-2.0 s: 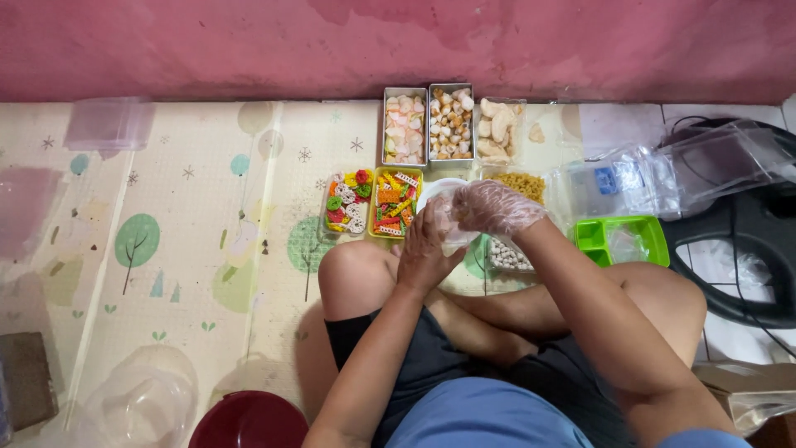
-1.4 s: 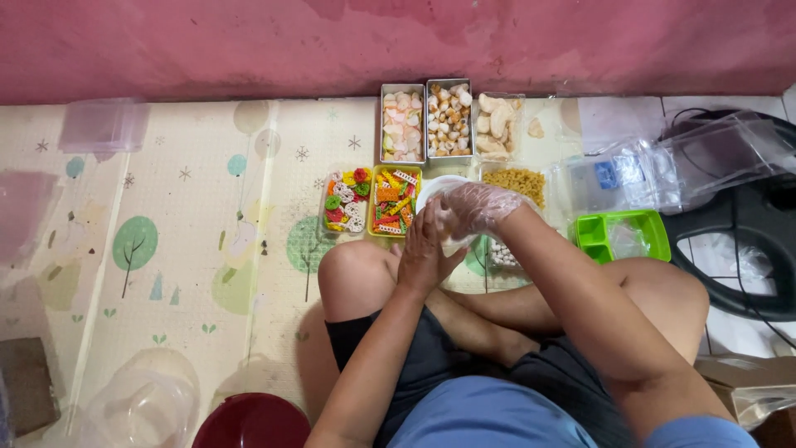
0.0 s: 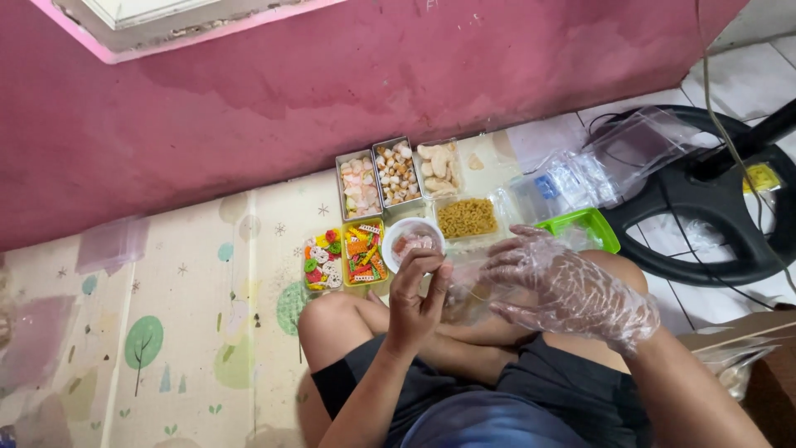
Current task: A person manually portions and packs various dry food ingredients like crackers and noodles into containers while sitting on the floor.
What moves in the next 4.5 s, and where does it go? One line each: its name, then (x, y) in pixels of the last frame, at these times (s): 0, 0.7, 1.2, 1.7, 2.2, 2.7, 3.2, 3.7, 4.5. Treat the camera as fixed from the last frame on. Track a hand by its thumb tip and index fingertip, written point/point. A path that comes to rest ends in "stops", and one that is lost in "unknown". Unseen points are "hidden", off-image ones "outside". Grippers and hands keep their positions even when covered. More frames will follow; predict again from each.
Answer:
clear zip bag of mixed crackers: (466, 289) (488, 279) (490, 294) (492, 301) (490, 299) (508, 307) (662, 267) outside (741, 403)
left hand: (449, 267)/(449, 269) (472, 264)/(472, 268) (447, 250)/(450, 258) (454, 267)/(451, 261) (451, 271)/(450, 264) (476, 284)/(478, 272) (447, 268)/(450, 253) (415, 285)/(421, 284) (356, 274)/(351, 267)
right hand: (498, 305)/(487, 284) (522, 308)/(507, 296) (528, 261)/(530, 281) (548, 250)/(540, 267) (543, 288)/(541, 269) (542, 282)/(539, 275) (674, 286)/(684, 284) outside (754, 286)/(754, 289)

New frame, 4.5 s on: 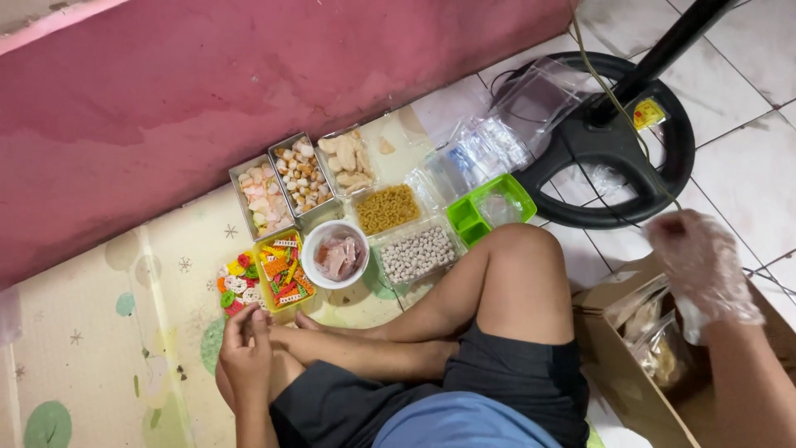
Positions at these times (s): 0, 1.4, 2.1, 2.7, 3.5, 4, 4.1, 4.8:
empty clear zip bag: hidden (476, 139) (446, 159) (358, 313) (368, 366) (363, 361) (363, 360) (353, 381)
left hand: (261, 315)/(256, 307) (260, 314)/(257, 309) (263, 313)/(260, 306) (305, 322)/(279, 285) (328, 323)/(338, 313) (320, 325)/(329, 315) (322, 327)/(330, 314) (338, 342)/(343, 330)
right hand: (658, 237)/(658, 239) (486, 161)/(489, 161) (477, 143)/(475, 140) (412, 268)/(405, 258) (404, 318)/(384, 314) (385, 317)/(383, 317) (382, 323)/(380, 323) (383, 349)/(372, 343)

